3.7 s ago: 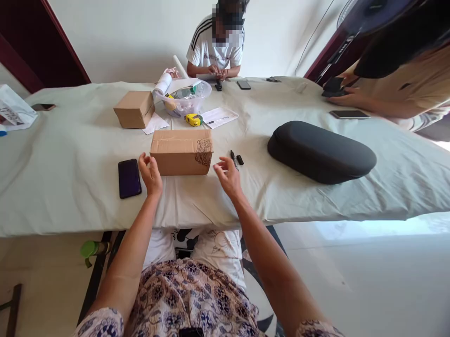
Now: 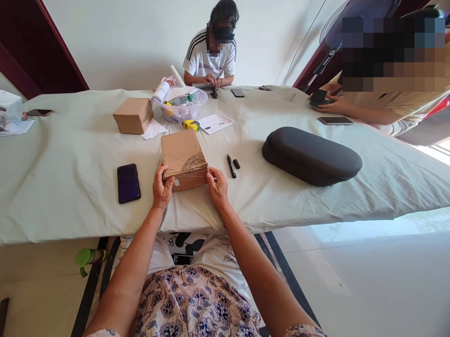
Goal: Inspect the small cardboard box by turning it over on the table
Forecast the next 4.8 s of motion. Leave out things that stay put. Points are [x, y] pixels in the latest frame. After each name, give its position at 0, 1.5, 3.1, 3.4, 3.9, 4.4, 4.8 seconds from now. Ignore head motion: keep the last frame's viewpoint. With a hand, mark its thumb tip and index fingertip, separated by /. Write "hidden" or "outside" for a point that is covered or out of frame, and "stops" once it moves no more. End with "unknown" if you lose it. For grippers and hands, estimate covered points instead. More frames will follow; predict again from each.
brown cardboard box with black scribbles: [185, 159] [195, 155] [185, 153] [188, 155] [191, 157] [190, 160] [186, 160]
left hand: [172, 177]/[167, 167] [177, 179]/[175, 174] [188, 185]/[165, 163] [191, 187]/[164, 161] [179, 182]/[165, 161] [166, 177]/[165, 162] [157, 174]/[162, 165]
right hand: [207, 173]/[205, 170] [210, 173]/[205, 178] [189, 187]/[190, 173] [186, 189]/[186, 179] [203, 175]/[209, 169] [222, 169]/[219, 169] [214, 172]/[213, 173]

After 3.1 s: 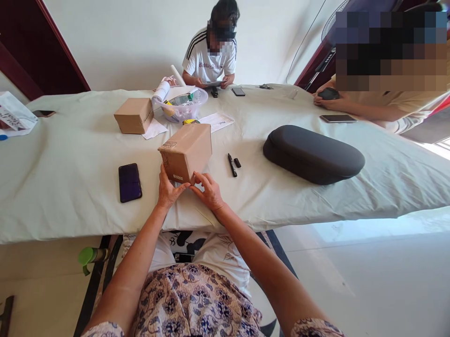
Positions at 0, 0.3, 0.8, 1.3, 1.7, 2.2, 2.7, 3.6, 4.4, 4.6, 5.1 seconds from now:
brown cardboard box with black scribbles: [186, 153] [188, 154] [192, 156] [191, 159] [186, 159] [192, 155] [196, 157] [200, 159] [192, 161] stops
left hand: [189, 184]/[166, 162] [192, 186]/[164, 161] [180, 181]/[166, 160] [167, 176]/[166, 161] [158, 173]/[163, 164] [165, 173]/[161, 165] [170, 180]/[166, 169] [179, 179]/[171, 165] [184, 178]/[163, 166] [180, 176]/[162, 165] [162, 171]/[160, 170]
right hand: [190, 186]/[190, 172] [187, 188]/[187, 178] [204, 174]/[210, 168] [222, 168]/[220, 168] [215, 171]/[214, 172] [223, 170]/[217, 173] [220, 170]/[221, 173] [210, 173]/[225, 163] [199, 177]/[216, 168] [207, 174]/[213, 166] [217, 170]/[214, 168]

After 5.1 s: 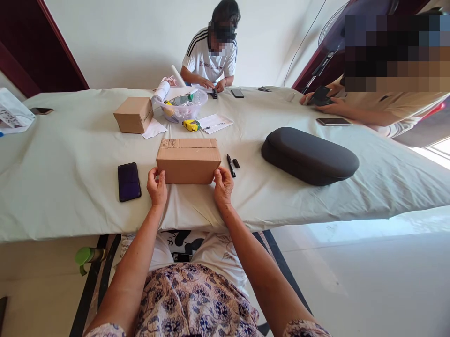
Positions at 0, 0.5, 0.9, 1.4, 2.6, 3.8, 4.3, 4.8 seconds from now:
left hand: [162, 171]/[159, 169] [163, 177]/[158, 167] [165, 172]/[159, 167] [188, 180]/[167, 166] [188, 182]/[179, 164] [178, 175]/[172, 162] [174, 176]/[170, 166] [172, 179]/[173, 175]
right hand: [217, 170]/[214, 168] [209, 180]/[207, 178] [216, 173]/[217, 168] [197, 178]/[215, 166] [196, 187]/[188, 183] [216, 163]/[213, 165] [210, 170]/[208, 170] [209, 177]/[205, 176]

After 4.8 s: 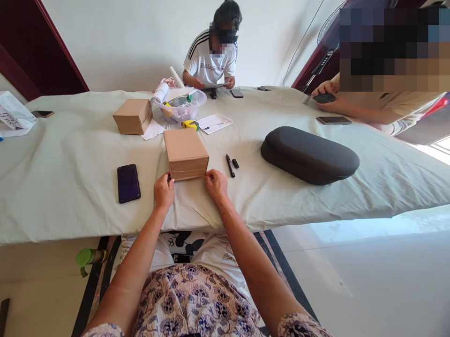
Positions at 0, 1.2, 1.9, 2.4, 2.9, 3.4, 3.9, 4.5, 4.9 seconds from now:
left hand: [171, 180]/[172, 176] [180, 180]/[169, 173] [167, 178]/[166, 171] [166, 177]/[167, 171] [168, 175]/[167, 175] [163, 175]/[165, 177] [182, 182]/[166, 170] [167, 180]/[163, 171] [166, 180]/[167, 174]
right hand: [208, 178]/[205, 177] [192, 179]/[206, 180] [204, 175]/[204, 177] [204, 172]/[206, 183] [205, 172]/[208, 183] [202, 174]/[205, 181] [193, 180]/[204, 177] [204, 175]/[201, 177] [204, 173]/[203, 174]

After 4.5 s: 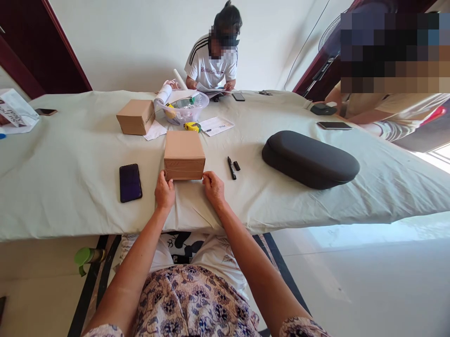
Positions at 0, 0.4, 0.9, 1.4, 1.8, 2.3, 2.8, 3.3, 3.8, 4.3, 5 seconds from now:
left hand: [169, 180]/[165, 171] [168, 180]/[168, 175] [171, 181]/[170, 174] [168, 180]/[169, 174] [177, 183]/[177, 175] [177, 182]/[177, 174] [176, 182]/[176, 174] [173, 181]/[174, 173] [173, 181]/[172, 174] [172, 183]/[171, 176] [174, 183]/[174, 178]
right hand: [205, 177]/[202, 179] [206, 174]/[205, 176] [203, 176]/[206, 177] [204, 180]/[204, 177] [210, 177]/[211, 175] [209, 177]/[211, 175] [210, 177]/[210, 174] [210, 179]/[209, 175] [209, 180]/[207, 176] [208, 181]/[207, 177] [207, 181]/[204, 172]

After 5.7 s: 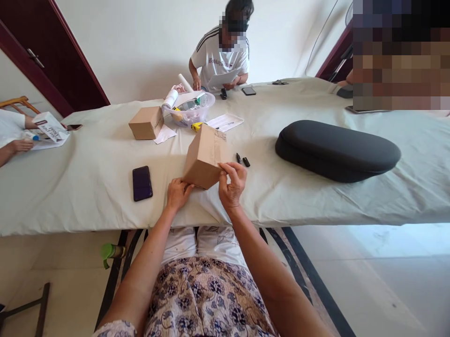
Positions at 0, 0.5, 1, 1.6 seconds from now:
brown cardboard box with black scribbles: [205, 156] [197, 157] [192, 157] [193, 157]
left hand: [192, 186]/[191, 188] [177, 173]/[169, 163] [192, 164]/[190, 156] [191, 164]/[189, 158]
right hand: [224, 173]/[218, 166] [211, 167]/[203, 163] [197, 163]/[199, 162] [217, 163]/[214, 158]

